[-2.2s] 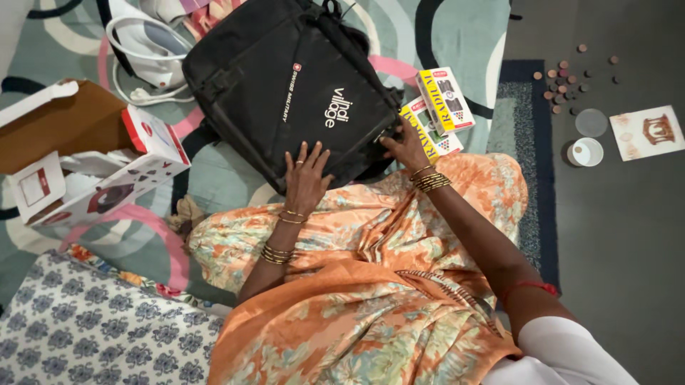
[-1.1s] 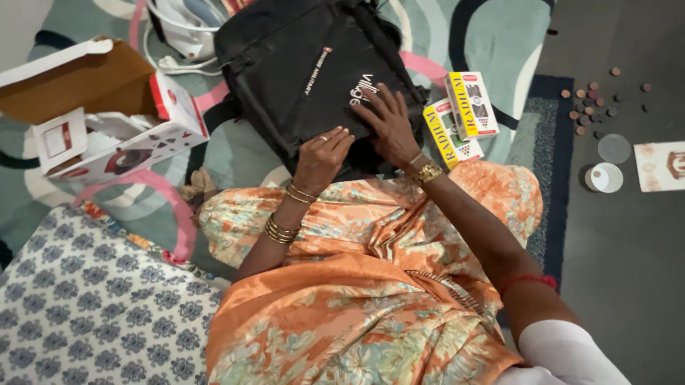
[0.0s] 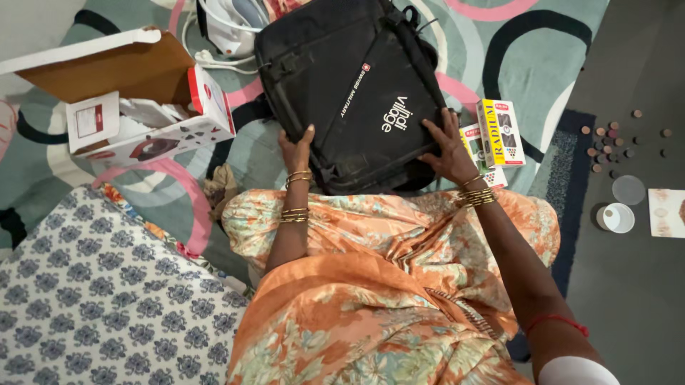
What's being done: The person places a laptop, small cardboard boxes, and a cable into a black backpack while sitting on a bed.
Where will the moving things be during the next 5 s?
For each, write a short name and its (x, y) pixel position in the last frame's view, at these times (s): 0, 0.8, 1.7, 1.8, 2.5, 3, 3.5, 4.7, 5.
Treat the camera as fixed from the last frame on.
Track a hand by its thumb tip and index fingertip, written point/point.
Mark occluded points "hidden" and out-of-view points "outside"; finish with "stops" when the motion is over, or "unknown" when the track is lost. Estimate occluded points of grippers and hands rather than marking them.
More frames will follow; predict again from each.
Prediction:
black backpack: (351, 94) (350, 86) (361, 91) (361, 91) (361, 87) (395, 22) outside (419, 49) (419, 49)
yellow and white Radium box with black contents: (501, 132) (501, 132) (501, 132) (501, 132) (501, 132) (501, 132) (501, 132) (499, 142) (487, 151)
left hand: (312, 127)/(281, 130) (316, 128)/(287, 121) (320, 129)/(293, 118) (321, 129)/(292, 121) (332, 128)/(293, 105) (352, 55)/(320, 25) (369, 27)/outside (395, 187)/(399, 162) (425, 188)/(432, 168)
right hand: (422, 160)/(425, 121) (435, 153)/(427, 123) (441, 148)/(441, 117) (438, 148)/(443, 116) (446, 144)/(454, 114) (447, 114)/(469, 88) (453, 90)/(478, 65) (485, 169)/(521, 143) (475, 180)/(510, 153)

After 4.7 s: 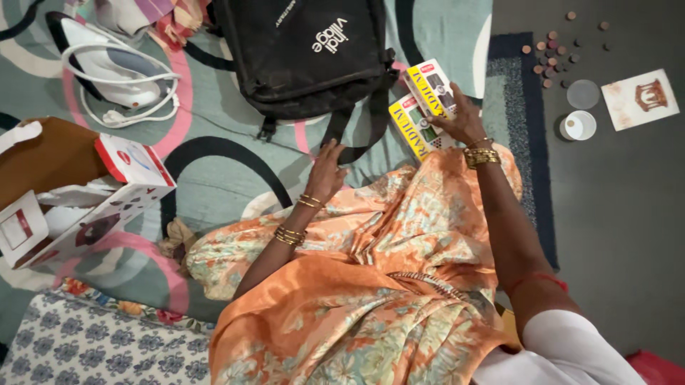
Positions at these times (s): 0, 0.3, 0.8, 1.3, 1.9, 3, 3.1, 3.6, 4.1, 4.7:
black backpack: (305, 37) (305, 37) (305, 37) (305, 37) (305, 37) (298, 36) (296, 24) (282, 3) outside (313, 14)
yellow and white Radium box with black contents: (432, 90) (422, 103) (418, 105) (407, 115) (416, 106) (413, 87) (410, 87) (396, 131) (404, 119) (445, 90)
yellow and white Radium box with green contents: (417, 128) (417, 128) (403, 121) (404, 122) (413, 114) (410, 97) (408, 96) hidden hidden (419, 85)
left hand: (347, 170)/(341, 145) (376, 161)/(375, 139) (403, 154)/(392, 134) (407, 137)/(397, 133) (399, 135)/(389, 122) (307, 99)/(303, 80) (306, 92)/(304, 76) (322, 52)/(329, 16) (319, 68)/(332, 22) (408, 94)/(416, 72)
right hand: (428, 122)/(453, 83) (421, 136)/(444, 97) (419, 129)/(442, 96) (421, 130)/(430, 116) (421, 121)/(421, 110) (415, 101)/(414, 100) (416, 103)/(415, 98) (400, 148)/(411, 118) (411, 134)/(416, 114) (454, 116)/(457, 87)

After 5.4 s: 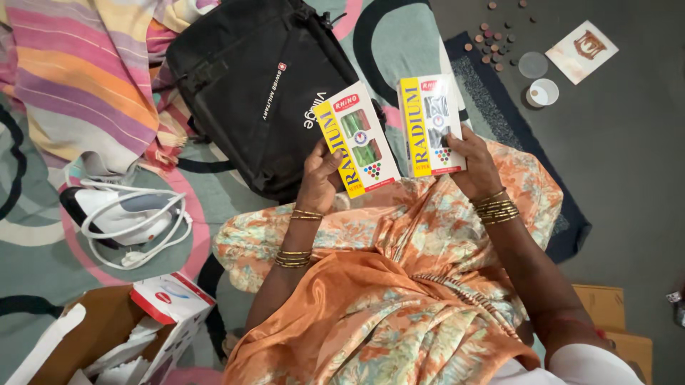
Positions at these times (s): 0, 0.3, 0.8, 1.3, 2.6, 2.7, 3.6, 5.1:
black backpack: (262, 94) (262, 94) (262, 94) (262, 94) (262, 94) (262, 94) (259, 104) (270, 120)
yellow and white Radium box with black contents: (431, 125) (430, 126) (412, 141) (430, 102) (371, 102) stops
yellow and white Radium box with green contents: (355, 139) (359, 137) (375, 149) (405, 110) (361, 110) stops
colourful striped blanket: (86, 75) (86, 75) (86, 75) (86, 75) (86, 75) (86, 75) (86, 75) (69, 51)
left hand: (339, 151)/(341, 135) (344, 150)/(342, 133) (374, 154)/(371, 139) (360, 162)/(353, 142) (245, 154)/(244, 142) (248, 152)/(247, 140) (256, 123)/(246, 110) (175, 30)/outside
right hand: (452, 136)/(440, 124) (449, 140)/(442, 122) (424, 153)/(415, 136) (445, 114)/(441, 101) (401, 104)/(411, 77) (384, 106)/(388, 81) (316, 145)/(307, 120) (262, 85)/(252, 57)

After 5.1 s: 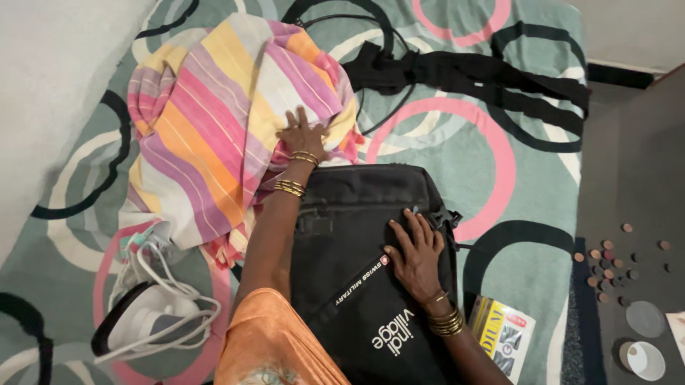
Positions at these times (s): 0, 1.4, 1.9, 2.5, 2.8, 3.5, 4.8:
black backpack: (369, 273) (371, 274) (387, 261) (383, 246) (378, 248) (375, 253) (379, 270)
colourful striped blanket: (238, 128) (227, 151) stops
black laptop charger with cable: (369, 70) (369, 70) (369, 70) (356, 66) (358, 71) (387, 100) (392, 314)
left hand: (328, 157)/(321, 124) (363, 206)/(364, 181) (332, 207)/(326, 188) (326, 204)/(325, 191) (323, 204)/(324, 193) (320, 207)/(321, 199) (338, 268)/(367, 271)
right hand: (386, 246)/(393, 221) (403, 199)/(402, 184) (380, 124)/(376, 109) (370, 117)/(351, 87) (375, 125)/(364, 101) (398, 113)/(402, 104) (443, 357)/(440, 342)

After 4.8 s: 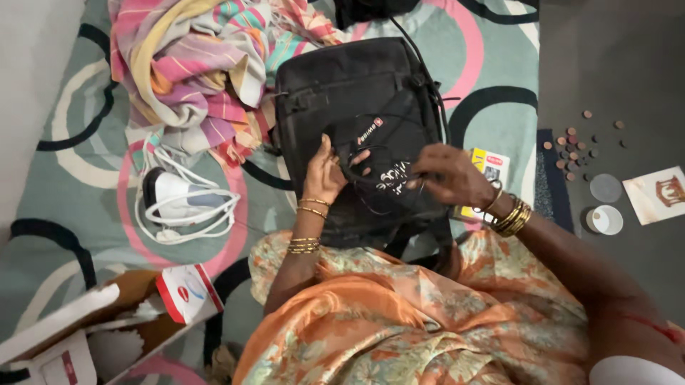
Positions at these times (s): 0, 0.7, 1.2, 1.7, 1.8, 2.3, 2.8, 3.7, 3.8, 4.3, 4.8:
black laptop charger with cable: (375, 160) (372, 171) (368, 178) (367, 175) (366, 173) (364, 172) (367, 177) (386, 189) (385, 188) (374, 195) (370, 198)
left hand: (324, 139)/(350, 140) (350, 159)/(334, 146) (349, 172)/(324, 150) (340, 166)/(323, 145) (340, 165)/(323, 146) (341, 167)/(321, 147) (339, 171)/(321, 150) (401, 123)/(417, 126) (417, 138)/(423, 139) (479, 197)/(480, 191) (503, 214)/(504, 207)
right hand: (418, 181)/(415, 168) (409, 214)/(404, 205) (410, 211)/(394, 199) (442, 176)/(427, 159) (441, 174)/(431, 159) (433, 155)/(441, 136) (445, 143)/(445, 116) (393, 246)/(384, 223) (410, 242)/(393, 225) (453, 143)/(454, 122) (516, 113)/(514, 113)

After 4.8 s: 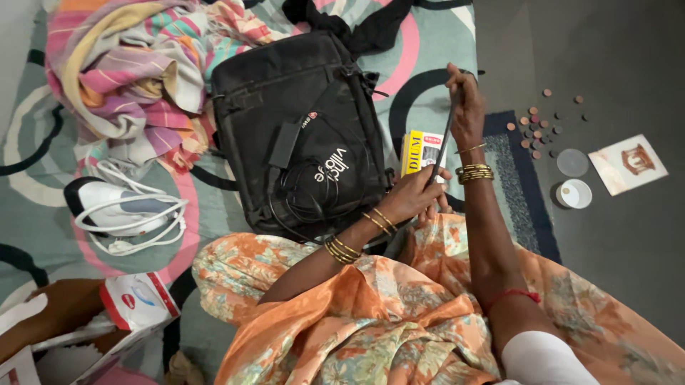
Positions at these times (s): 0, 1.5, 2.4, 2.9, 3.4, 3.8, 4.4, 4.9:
black laptop charger with cable: (312, 180) (316, 173) (335, 165) (325, 166) (319, 169) (313, 171) (316, 172) (312, 168)
left hand: (442, 185)/(445, 178) (344, 164)/(334, 152) (324, 153)/(315, 120) (299, 145)/(277, 124) (294, 153)/(270, 135) (267, 155)/(239, 141) (280, 155)/(253, 134) (281, 149)/(261, 123)
right hand: (452, 83)/(450, 83) (398, 177)/(384, 187) (409, 109)/(408, 115) (434, 99)/(427, 107) (445, 75)/(437, 86) (433, 76)/(427, 84) (409, 128)/(420, 106) (361, 131)/(351, 119)

